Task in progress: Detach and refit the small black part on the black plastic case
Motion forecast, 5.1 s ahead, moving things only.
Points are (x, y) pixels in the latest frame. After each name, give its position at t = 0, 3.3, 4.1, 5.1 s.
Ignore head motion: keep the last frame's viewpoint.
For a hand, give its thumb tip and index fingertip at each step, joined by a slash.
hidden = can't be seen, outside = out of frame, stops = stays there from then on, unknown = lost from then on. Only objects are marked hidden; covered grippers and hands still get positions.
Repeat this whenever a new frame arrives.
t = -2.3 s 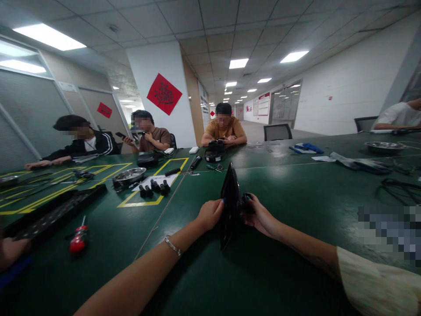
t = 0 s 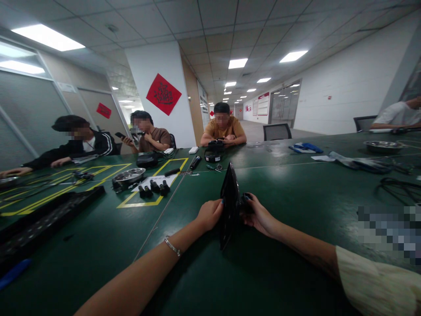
glossy black plastic case: (229, 205) (209, 229) (214, 225) (309, 193)
small black part with metal bracket: (246, 204) (219, 206) (219, 201) (310, 178)
right hand: (245, 198)/(243, 195) (222, 227)/(217, 200) (198, 263)/(185, 244) (282, 190)/(281, 186)

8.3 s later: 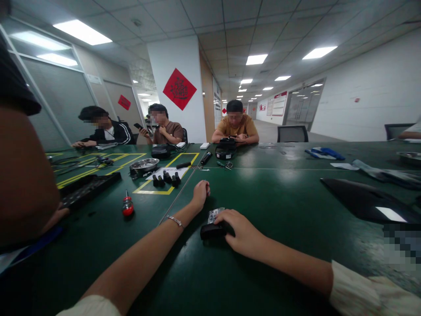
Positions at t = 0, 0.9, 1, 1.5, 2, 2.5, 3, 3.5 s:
glossy black plastic case: (368, 200) (368, 200) (368, 200) (369, 200) (331, 189) (291, 177) (263, 196) (266, 195)
right hand: (230, 236)/(215, 226) (301, 182)/(311, 172) (316, 184)/(332, 176) (332, 189)/(359, 189) unknown

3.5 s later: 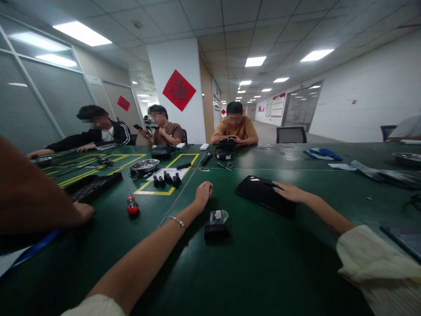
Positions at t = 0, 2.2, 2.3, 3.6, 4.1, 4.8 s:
glossy black plastic case: (266, 195) (254, 221) stops

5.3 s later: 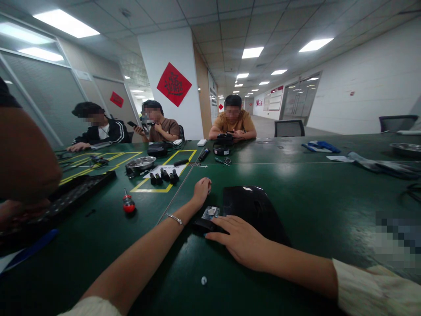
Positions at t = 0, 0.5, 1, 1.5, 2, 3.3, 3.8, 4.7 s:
small black part with metal bracket: (207, 220) (211, 222) (229, 211) (232, 209) (253, 189) (253, 199) (253, 199) hidden
left hand: (210, 180)/(210, 184) (210, 180)/(210, 184) (209, 181)/(211, 185) (209, 181)/(211, 185) (210, 181)/(211, 185) (210, 181)/(211, 185) (210, 180)/(212, 185) (230, 190)/(232, 209)
right hand: (224, 244)/(207, 237) (224, 247)/(217, 239) (237, 199)/(241, 200) (239, 196)/(243, 196) (254, 184)/(256, 184) outside/(189, 295) (217, 265)/(204, 266) (239, 199)/(232, 183)

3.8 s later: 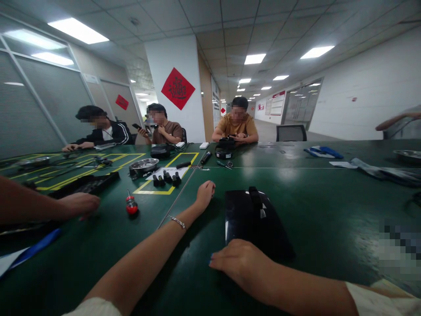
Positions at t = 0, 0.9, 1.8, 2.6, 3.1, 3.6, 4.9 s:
glossy black plastic case: (255, 223) (255, 223) (255, 223) (245, 205) (253, 199) (253, 200) (248, 202)
left hand: (213, 183)/(215, 188) (234, 194)/(235, 212) (223, 186)/(224, 195) (216, 182)/(217, 184) (232, 192)/(233, 195) (237, 200)/(238, 198) (238, 198)/(234, 204)
right hand: (221, 268)/(207, 270) (242, 203)/(236, 186) (244, 203)/(242, 183) (263, 192)/(257, 183) (263, 194)/(257, 192) stops

